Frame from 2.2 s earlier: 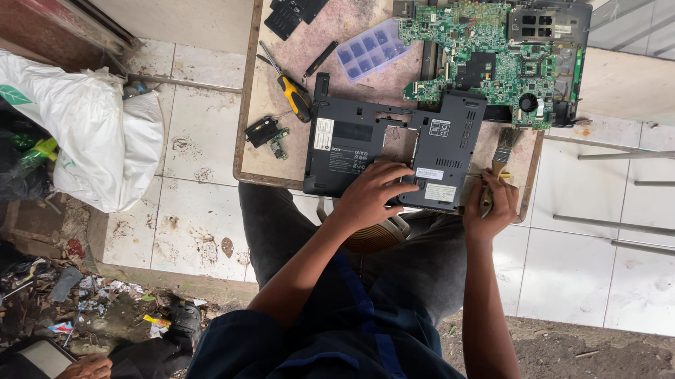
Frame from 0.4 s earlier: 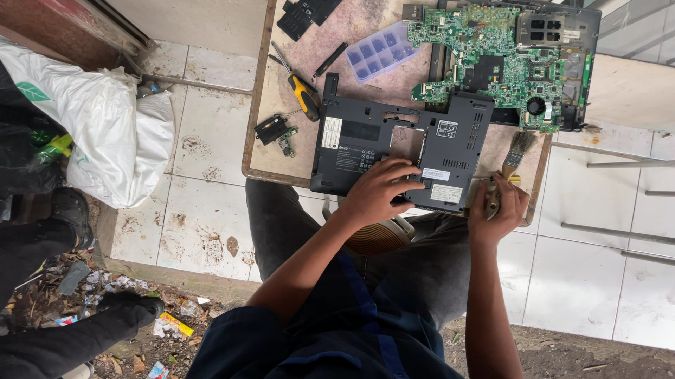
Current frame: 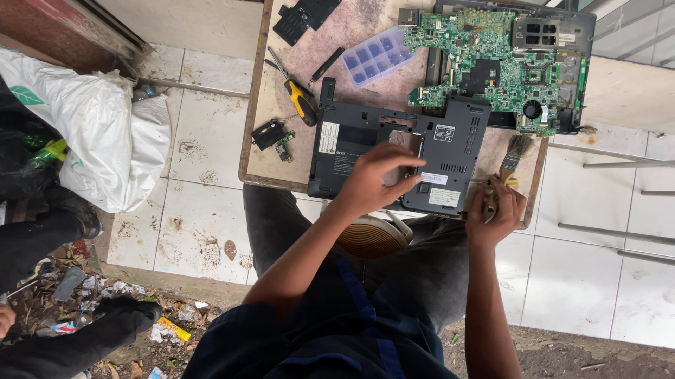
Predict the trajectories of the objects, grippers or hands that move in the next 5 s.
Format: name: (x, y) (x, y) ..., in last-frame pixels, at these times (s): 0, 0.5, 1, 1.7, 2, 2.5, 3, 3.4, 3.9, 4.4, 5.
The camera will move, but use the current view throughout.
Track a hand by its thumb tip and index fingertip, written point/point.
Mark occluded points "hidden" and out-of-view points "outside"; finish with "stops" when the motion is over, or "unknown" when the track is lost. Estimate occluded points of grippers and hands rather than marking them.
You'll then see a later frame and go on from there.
black laptop bottom case: (397, 156) (397, 156) (397, 156) (397, 156) (397, 156) (397, 156) (397, 156) (397, 156) (399, 155) (325, 160) (388, 214)
left hand: (419, 179)/(424, 165) (388, 308)/(434, 324) (364, 144)/(400, 174) (390, 180)/(419, 186) (386, 113)/(390, 86) (390, 122)/(405, 104) (397, 154)/(411, 144) (405, 224)/(446, 178) (401, 199)/(439, 163) (350, 259)/(327, 178) (359, 236)/(375, 227)

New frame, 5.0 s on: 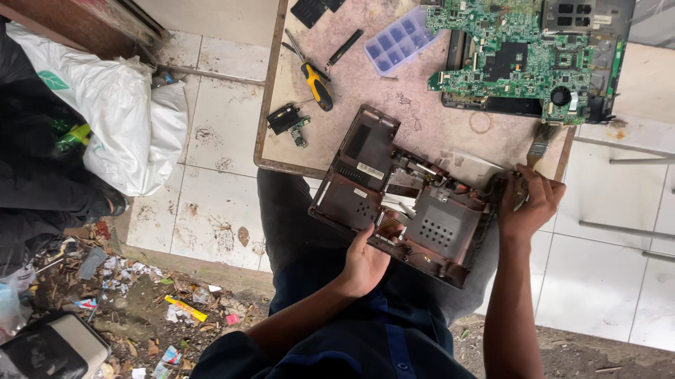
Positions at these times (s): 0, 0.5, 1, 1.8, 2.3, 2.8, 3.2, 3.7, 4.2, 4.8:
black laptop bottom case: (404, 202) (399, 200) (389, 187) (402, 179) (405, 172) (413, 164) (418, 162) stops
wooden-handled paintbrush: (532, 161) (550, 161) (607, 184) (360, 10) outside (598, 106) (608, 166) (595, 133) (591, 130) (579, 185)
thin yellow-handled screwdriver: (500, 166) (517, 155) (604, 173) (330, 32) (329, 9) stops
green laptop motherboard: (518, 52) (518, 52) (518, 52) (518, 52) (518, 52) (518, 52) (518, 52) (514, 50) (518, 42) (502, 99)
left hand: (373, 224)/(390, 215) (380, 226)/(392, 216) (380, 218)/(395, 214) (381, 223)/(371, 225) (361, 227)/(369, 219) (373, 204)/(386, 219) (378, 200)/(367, 218) (392, 217)/(398, 220) (388, 210)/(395, 219) (392, 232)/(392, 243)
right hand: (516, 175)/(519, 165) (546, 176)/(539, 167) (599, 197)/(594, 186) (383, 38)/(358, 28) (377, 25)/(378, 9) (589, 82)/(590, 92) (617, 111)/(627, 109) (540, 101)/(592, 108) (591, 73)/(604, 82) (587, 144)/(602, 143)

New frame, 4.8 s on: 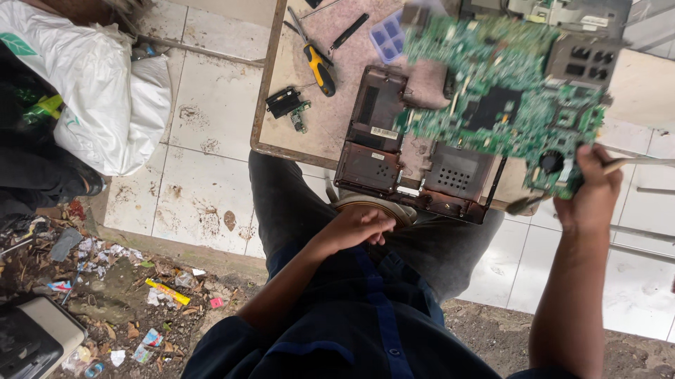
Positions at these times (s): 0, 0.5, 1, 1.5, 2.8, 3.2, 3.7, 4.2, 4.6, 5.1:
wooden-handled paintbrush: (570, 185) (571, 203) (655, 163) (558, 121) (524, 176) (518, 174) (505, 170) (508, 169) (508, 170) (514, 188)
green laptop motherboard: (504, 97) (492, 133) (500, 165) (440, 184) (437, 157) (436, 157) (424, 152) stops
left hand: (391, 223)/(390, 234) (348, 152)/(352, 152) (368, 70)/(369, 52) (411, 137)/(372, 147) (372, 184)/(352, 163) (368, 198)/(349, 163) (357, 193)/(343, 163) (352, 188)/(345, 170) (356, 188)/(345, 169) (366, 192)/(351, 154)
right hand: (582, 147)/(594, 146) (581, 170)/(597, 167) (605, 151)/(612, 132) (497, 114)/(492, 106) (519, 141)/(515, 148) (515, 144)/(502, 153) (497, 145)/(488, 154) (497, 142)/(492, 151) (498, 144)/(492, 158) (523, 153)/(519, 158)

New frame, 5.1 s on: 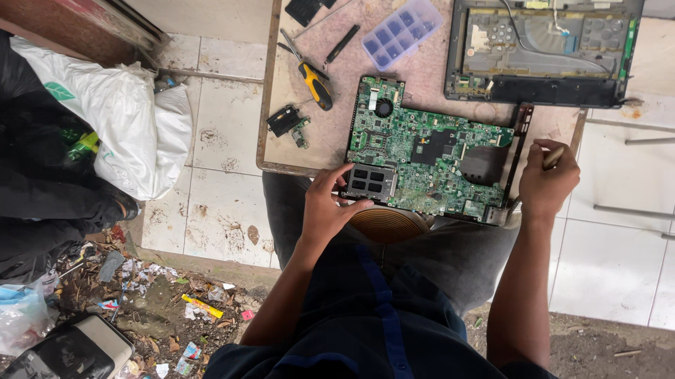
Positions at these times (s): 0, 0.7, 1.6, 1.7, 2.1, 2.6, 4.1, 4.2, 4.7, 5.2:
wooden-handled paintbrush: (533, 184) (524, 188) (525, 179) (527, 177) (529, 161) hidden (520, 180) (522, 187) (523, 174) (521, 186)
green laptop motherboard: (425, 155) (441, 158) (442, 159) (439, 159) (475, 160) (595, 77) (562, 64) stops
left hand: (371, 202)/(353, 166) (462, 173)/(471, 140) (470, 148)/(496, 135) (470, 150)/(493, 138) (512, 136)/(542, 118) outside (376, 123)/(383, 116) (376, 132)/(383, 127) (367, 135)/(379, 131) (378, 94)/(382, 83)
right hand: (539, 147)/(535, 152) (518, 145)/(517, 151) (518, 142)/(515, 149) (517, 142)/(515, 151) (518, 142)/(515, 151) (536, 149)/(532, 151) (511, 143)/(521, 145) (512, 145)/(522, 144) stops

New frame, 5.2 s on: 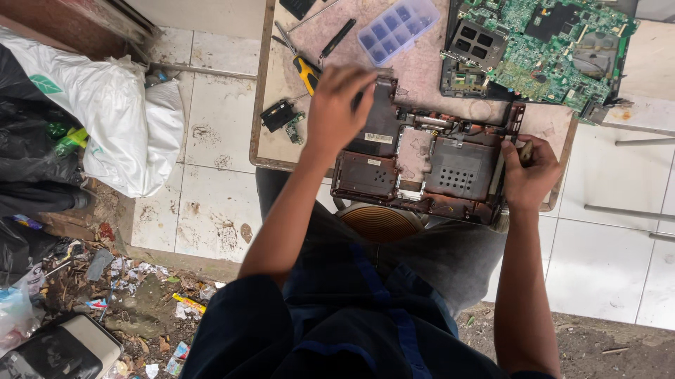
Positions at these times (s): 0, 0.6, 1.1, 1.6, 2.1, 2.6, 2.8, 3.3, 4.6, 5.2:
left hand: (373, 83)/(376, 71) (373, 64)/(377, 72) (386, 65)/(394, 59) (431, 167)/(436, 168) (408, 203)/(419, 203) (405, 206)/(419, 207) (408, 204)/(425, 198) (396, 193)/(421, 187) (403, 196)/(425, 190) (411, 200)/(427, 198)

